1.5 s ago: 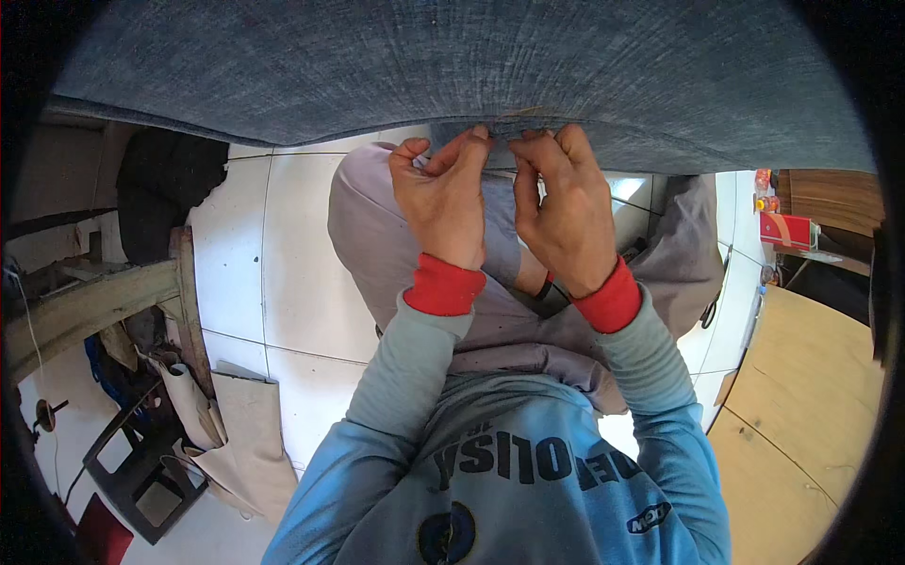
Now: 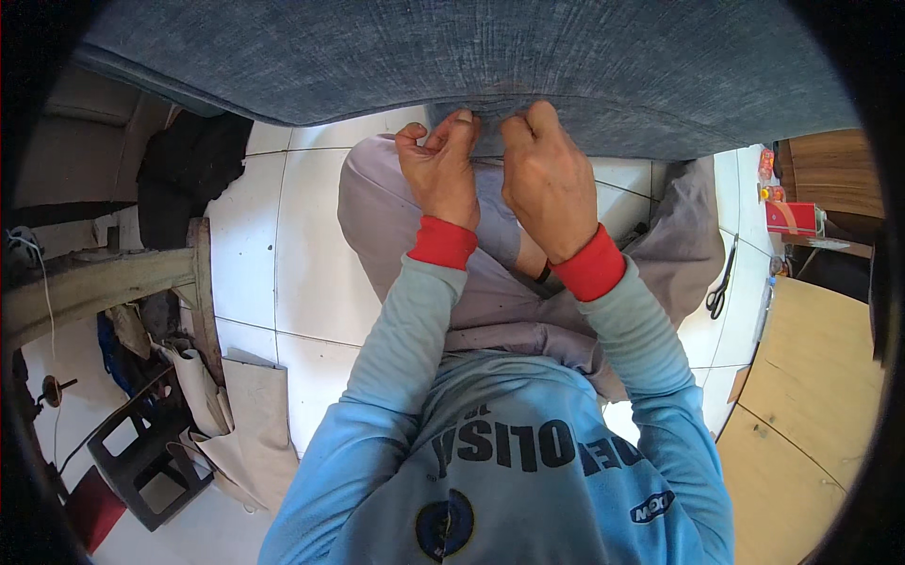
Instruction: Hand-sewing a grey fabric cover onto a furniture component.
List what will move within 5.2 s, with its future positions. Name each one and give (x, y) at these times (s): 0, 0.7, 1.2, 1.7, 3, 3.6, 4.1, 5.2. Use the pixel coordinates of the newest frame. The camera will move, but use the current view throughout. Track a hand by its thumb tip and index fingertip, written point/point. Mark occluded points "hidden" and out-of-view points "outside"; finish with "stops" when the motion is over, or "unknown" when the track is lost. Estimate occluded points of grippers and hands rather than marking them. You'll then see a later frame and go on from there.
curved needle with thread: hidden (492, 115) (488, 116) (490, 125) (371, 204) hidden hidden hidden
left hand: (464, 116)/(425, 122) (467, 114)/(430, 124) (457, 113)/(421, 120) (453, 104)/(437, 106) (349, 200)/(340, 191) (371, 93)/(434, 94) (368, 139)/(376, 131) (325, 300)/(319, 283)
right hand: (513, 147)/(517, 144) (526, 128)/(513, 117) (515, 129)/(509, 120) (514, 143)/(520, 142) (422, 213)/(402, 187) (447, 301)/(404, 281) (540, 184)/(520, 146) (554, 178)/(554, 154)

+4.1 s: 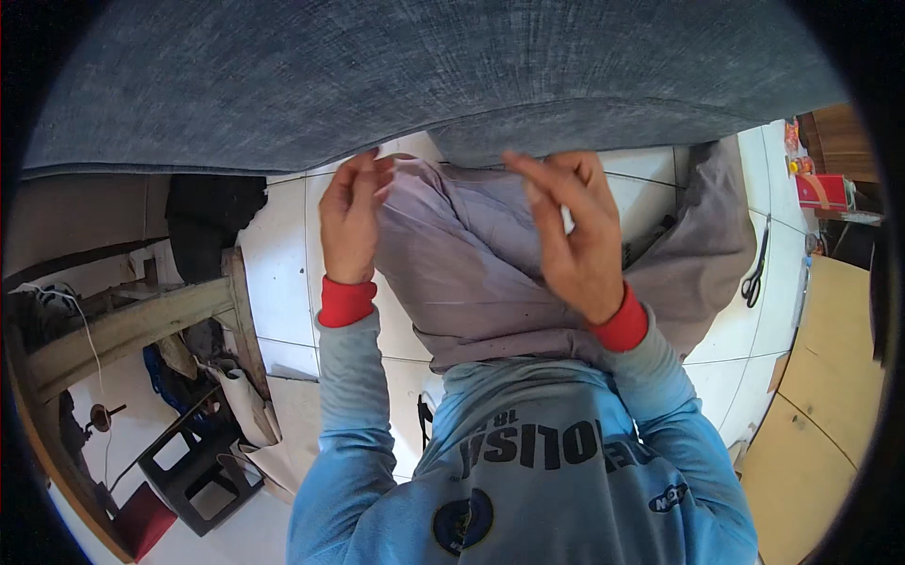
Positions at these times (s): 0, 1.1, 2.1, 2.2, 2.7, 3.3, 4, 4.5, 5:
curved needle with thread: hidden hidden (481, 125) (477, 124) (478, 131) (479, 127) (477, 123) (476, 122) (461, 119)
left hand: (374, 166)/(383, 153) (364, 310)/(356, 295) (442, 109)/(286, 71) (444, 109)/(290, 71) (444, 107)/(293, 65) (444, 109)/(278, 79) (444, 112)/(284, 69) (438, 122)/(288, 69) (434, 122)/(276, 70)
right hand: (543, 196)/(515, 162) (559, 187)/(555, 162) (499, 157)/(503, 142) (494, 161)/(497, 148) (491, 161)/(496, 149) (486, 159)/(488, 146) (499, 145)/(492, 136) (496, 140)/(496, 132) (488, 133)/(487, 128)

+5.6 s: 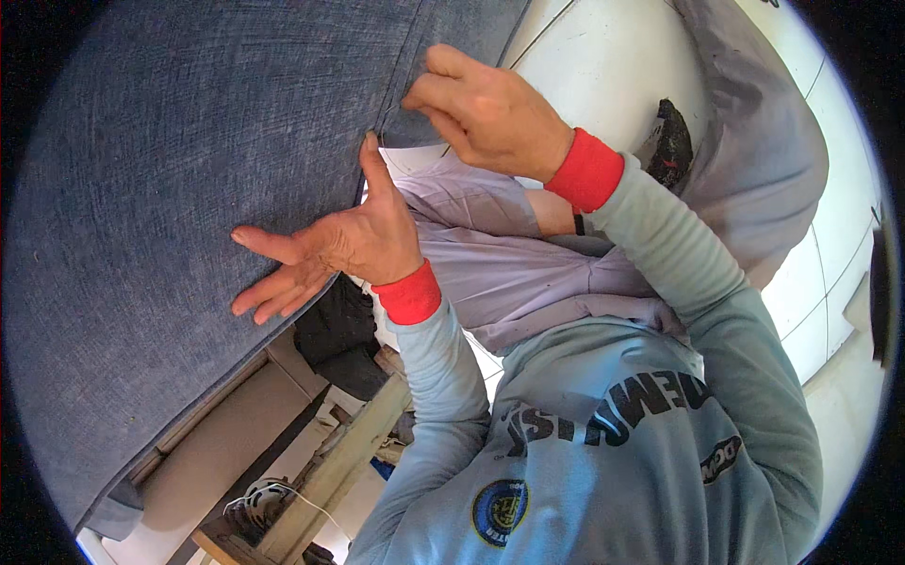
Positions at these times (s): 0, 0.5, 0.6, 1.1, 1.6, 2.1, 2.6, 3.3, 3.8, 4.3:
curved needle with thread: (397, 109) (429, 131) (425, 136) (399, 140) (437, 109) (407, 141) (395, 139) (390, 138) stops
left hand: (375, 141)/(233, 240) (382, 153)/(261, 223) (403, 173)/(320, 199) (408, 172)/(421, 159) (365, 211)/(402, 215) (369, 196)/(404, 206) (374, 141)/(378, 138) (370, 138)/(372, 136) (368, 143)/(377, 140) (361, 156)/(386, 143)
right hand: (432, 110)/(419, 105) (450, 143)/(439, 133) (449, 146)/(440, 134) (423, 153)/(417, 149) (458, 115)/(449, 111) (426, 158)/(423, 155) (417, 155)/(411, 152) (410, 153)/(401, 149) (406, 158)/(400, 153) (396, 152)/(388, 150)

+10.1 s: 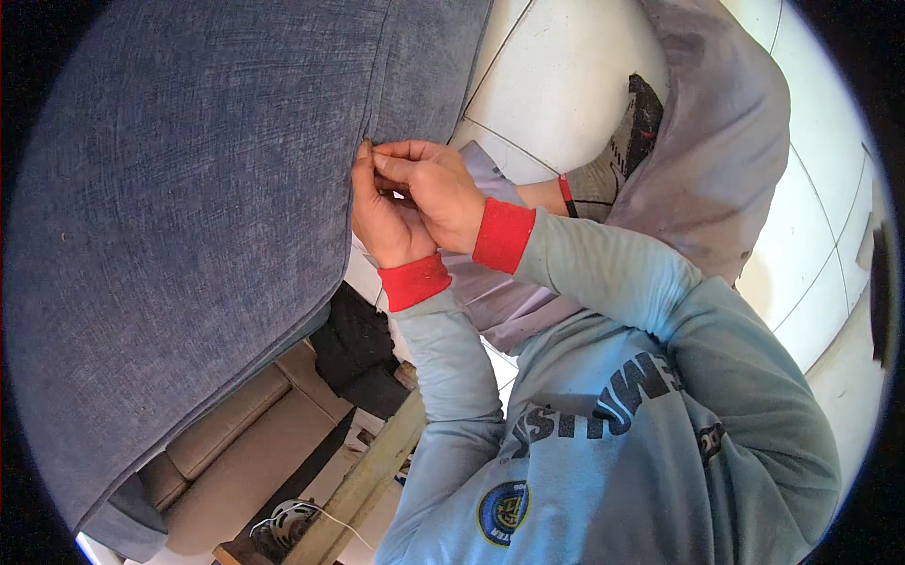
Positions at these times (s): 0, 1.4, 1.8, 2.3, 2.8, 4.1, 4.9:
left hand: (345, 183)/(369, 184) (353, 166)/(371, 151) (368, 164)/(379, 145) (360, 163)/(373, 145) (358, 152)/(372, 137) (377, 159)/(380, 151) (377, 158)/(381, 148)
right hand: (379, 152)/(372, 156) (378, 150)/(372, 157) (388, 164)/(380, 165) (377, 172)/(369, 168) (377, 161)/(368, 160) (404, 174)/(395, 176) (402, 172)/(389, 173)

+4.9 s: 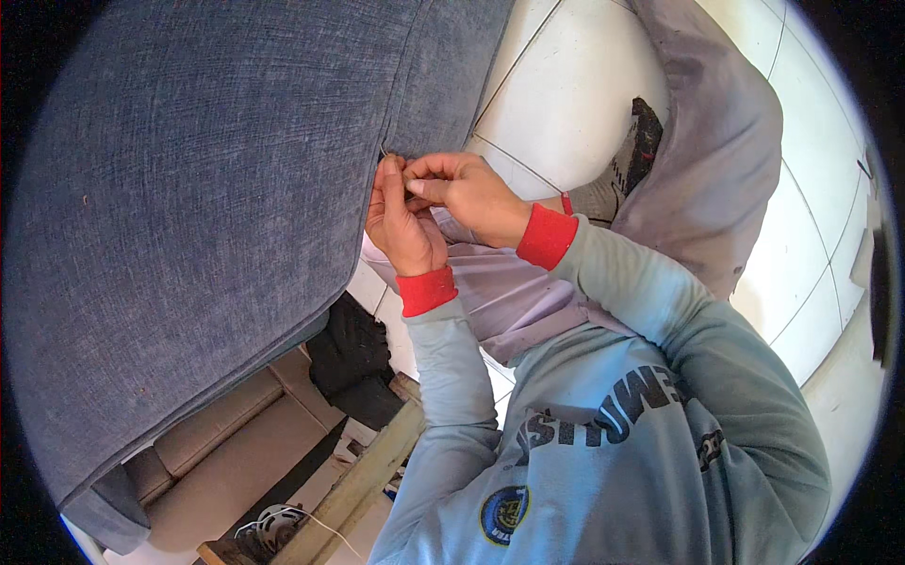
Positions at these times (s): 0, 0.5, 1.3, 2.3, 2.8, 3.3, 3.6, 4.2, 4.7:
curved needle with thread: (385, 153) (388, 153) (380, 171) (392, 112) (447, 23) (468, 19) (454, 23) (456, 24) (410, 60)
left hand: (387, 168)/(392, 159) (380, 164)/(390, 151) (357, 186)/(382, 163) (381, 204)/(383, 183) (394, 193)/(393, 175) (386, 182)/(386, 165) (429, 148)/(420, 142) (437, 155)/(428, 159) (433, 156)/(435, 146)
right hand: (411, 183)/(397, 183) (401, 187)/(396, 186) (379, 185)/(378, 189) (405, 108)/(412, 97) (462, 13)/(461, 15) (477, 3)/(448, 5) (459, 5)/(424, 7) (459, 5)/(425, 11) (411, 34)/(386, 48)

